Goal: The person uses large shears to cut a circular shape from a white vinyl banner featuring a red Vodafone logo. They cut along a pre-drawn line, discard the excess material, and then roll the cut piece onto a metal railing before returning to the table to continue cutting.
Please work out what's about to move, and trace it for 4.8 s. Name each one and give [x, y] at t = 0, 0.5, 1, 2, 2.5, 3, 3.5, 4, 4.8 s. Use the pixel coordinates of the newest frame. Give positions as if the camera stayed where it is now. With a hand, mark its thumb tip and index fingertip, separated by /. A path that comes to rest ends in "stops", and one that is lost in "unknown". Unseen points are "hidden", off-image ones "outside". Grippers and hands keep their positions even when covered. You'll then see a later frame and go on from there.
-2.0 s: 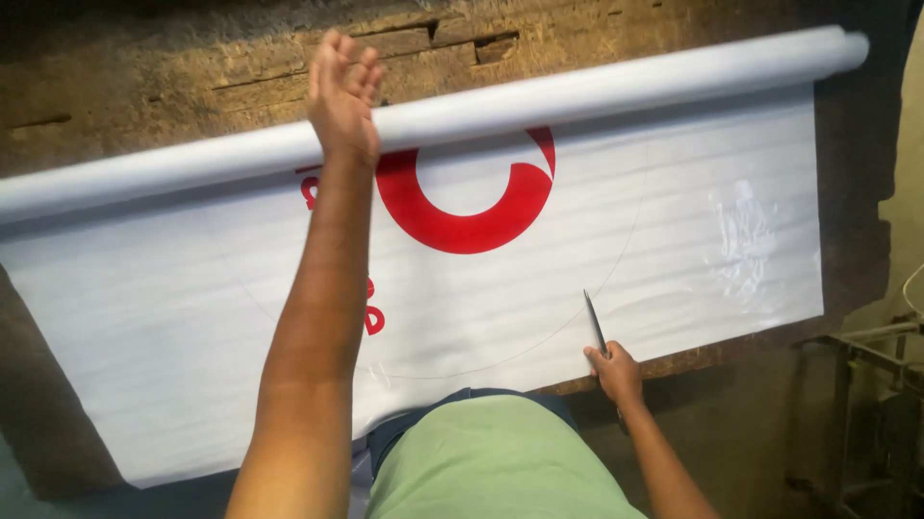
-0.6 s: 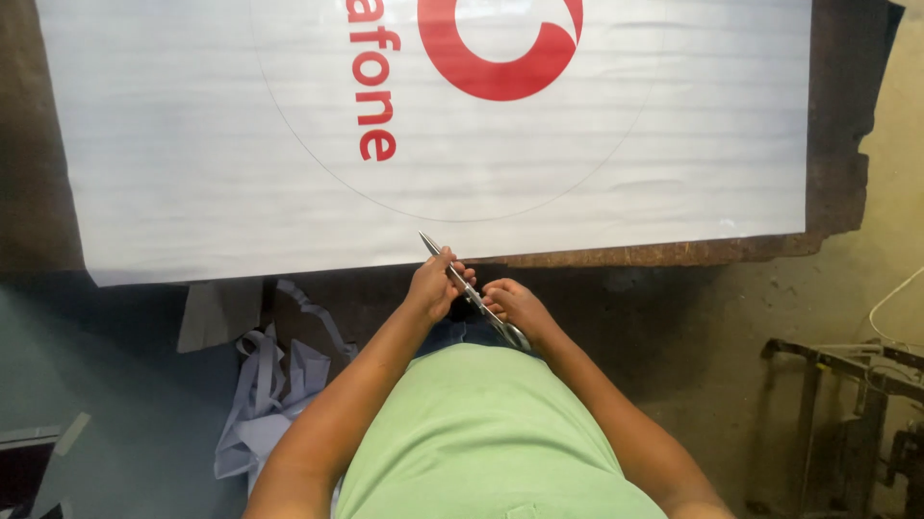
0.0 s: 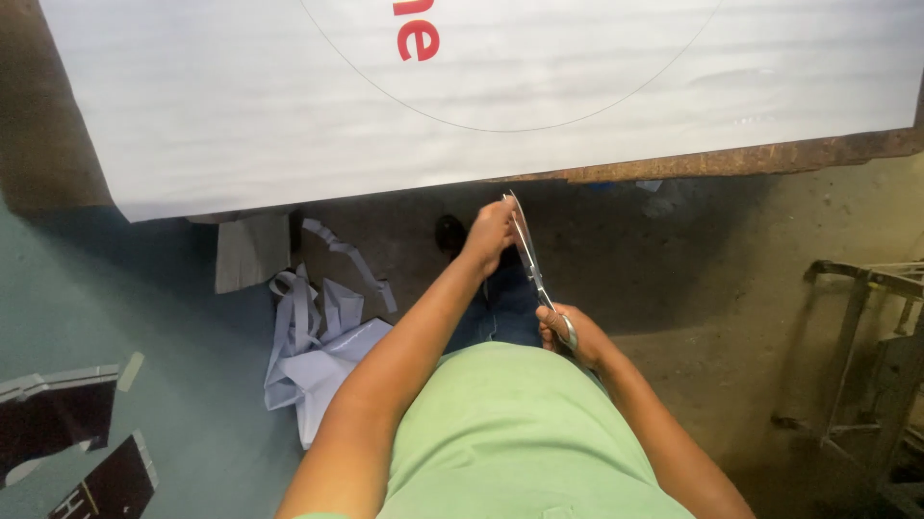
large metal shears: [536, 274] [532, 260] [517, 220] [514, 219] [515, 219] [515, 217] [538, 221] [594, 180] [586, 140]
white vinyl Vodafone banner: [476, 79] [484, 90] [484, 93] [484, 93] [484, 93] [484, 93] [484, 93] [527, 25] outside
left hand: [508, 197]/[509, 206] [448, 177]/[449, 175] [489, 190]/[490, 195] [514, 196]/[516, 200] [514, 195]/[516, 200] [514, 193]/[517, 198] [532, 186]/[523, 189] [519, 152]/[530, 159] [517, 165]/[529, 168]
right hand: [536, 308]/[540, 328] [527, 286]/[528, 300] [499, 251]/[513, 270] [493, 261]/[506, 274] [494, 262]/[507, 274] [498, 263]/[505, 274] [524, 255]/[535, 265] [612, 214]/[628, 226] [624, 158]/[642, 151]

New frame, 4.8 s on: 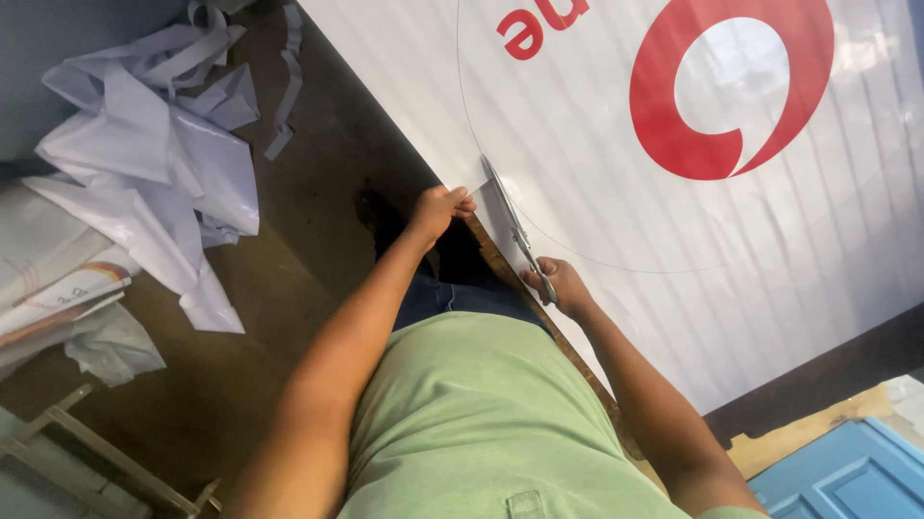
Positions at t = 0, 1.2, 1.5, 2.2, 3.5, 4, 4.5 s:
large metal shears: [518, 234] [506, 214] [498, 200] [486, 179] [465, 129] [455, 109] [453, 112]
white vinyl Vodafone banner: [650, 137] [647, 106] [644, 109] [641, 108] [625, 91] [600, 44] [570, 16]
left hand: [466, 188]/[469, 201] [467, 188]/[469, 201] [468, 190]/[469, 203] [462, 192]/[463, 206] [415, 187]/[410, 203] [384, 186]/[365, 199] [352, 174]/[332, 185]
right hand: [521, 273]/[534, 283] [503, 253]/[516, 260] [493, 242]/[508, 251] [472, 222]/[489, 232] [443, 172]/[456, 186] [426, 151]/[442, 174] [424, 150]/[437, 172]

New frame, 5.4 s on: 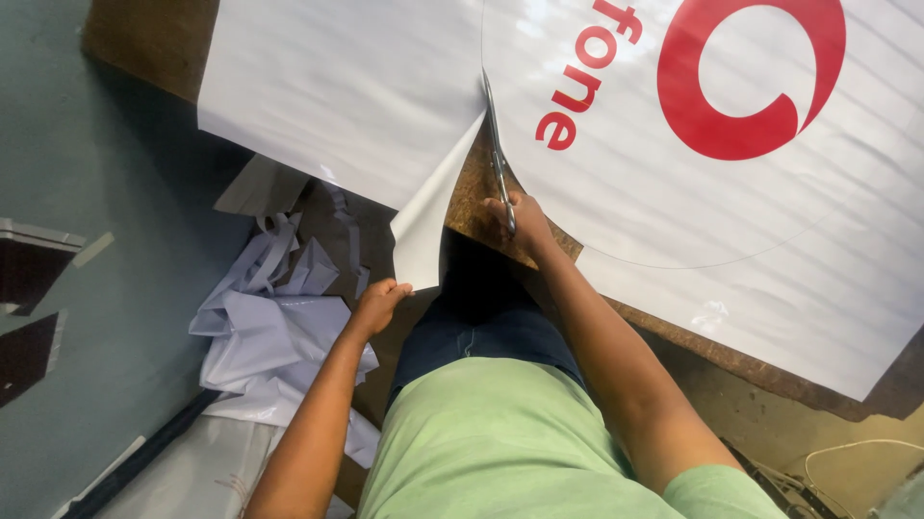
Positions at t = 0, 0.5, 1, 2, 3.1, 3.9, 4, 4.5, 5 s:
large metal shears: [498, 159] [492, 136] [491, 147] [480, 120] [472, 80] [471, 52] [472, 48] [476, 20] outside
white vinyl Vodafone banner: [614, 115] [613, 110] [592, 124] [577, 128] [620, 60] stops
left hand: [415, 284]/[404, 300] [377, 269]/[371, 283] [302, 224]/[297, 232] [354, 54]/[332, 18] [348, 88]/[323, 45] stops
right hand: [482, 203]/[498, 217] [473, 184]/[489, 200] [470, 191]/[483, 208] [453, 158]/[468, 179] [438, 112]/[448, 142] [436, 76]/[442, 109] [434, 74]/[441, 107] [435, 42]/[438, 77] [441, 12]/[441, 50]

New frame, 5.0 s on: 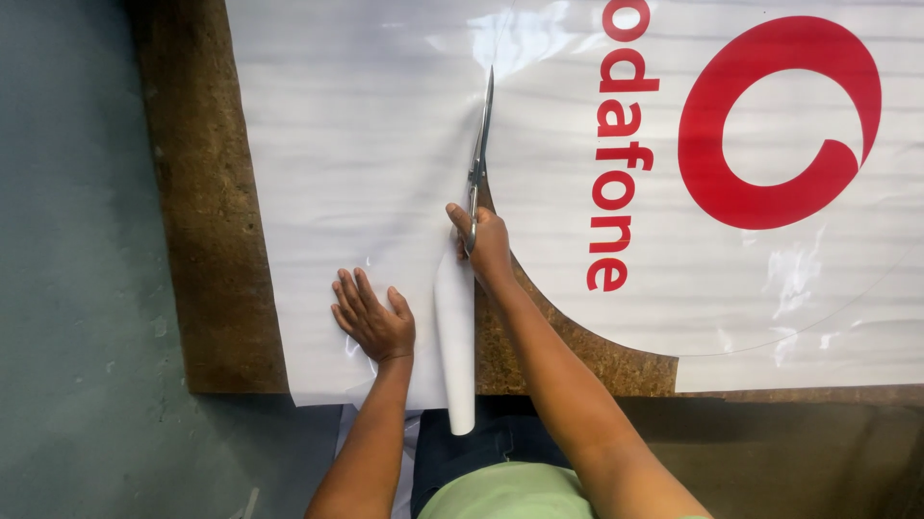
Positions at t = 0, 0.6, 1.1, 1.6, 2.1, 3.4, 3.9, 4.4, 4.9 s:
large metal shears: [476, 170] [475, 141] [474, 118] [473, 102] [476, 87] [491, 35] [503, 16] [508, 0] [480, 162]
right hand: [448, 206]/[461, 233] [440, 174]/[451, 206] [438, 146]/[445, 177] [437, 128]/[446, 158] [439, 112]/[447, 139] [451, 46]/[455, 67] [458, 25]/[463, 45] [464, 12]/[467, 31] [466, 183]/[471, 221]

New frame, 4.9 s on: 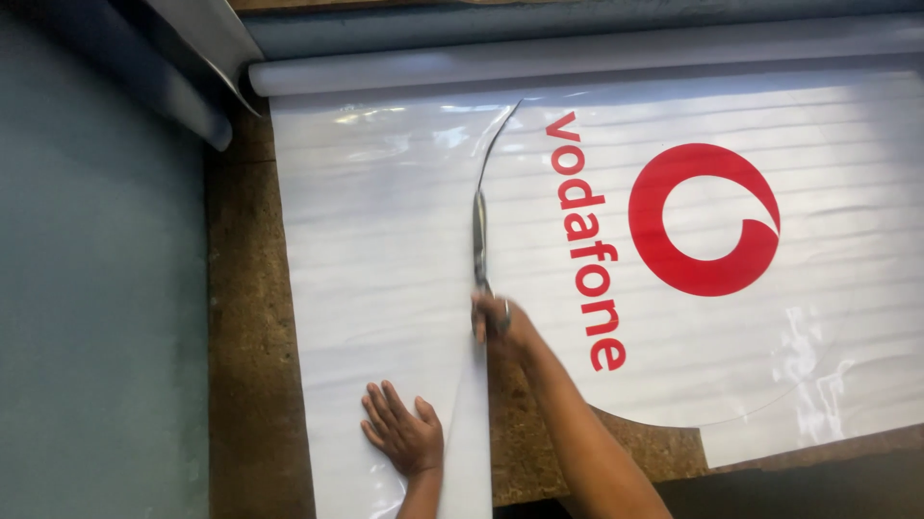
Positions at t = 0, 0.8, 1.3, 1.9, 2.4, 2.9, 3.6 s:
large metal shears: [481, 274] [624, 506] [588, 441] [615, 423] [614, 426] [610, 430] [607, 431]
left hand: [414, 398]/[383, 384] [478, 359]/[482, 337] [546, 378]/[556, 369] [554, 385]/[564, 378] stops
right hand: [472, 293]/[481, 325] outside [548, 447]/[534, 459] [584, 408]/[560, 427] [583, 412]/[555, 429] [579, 419]/[554, 436] [575, 421]/[553, 442]

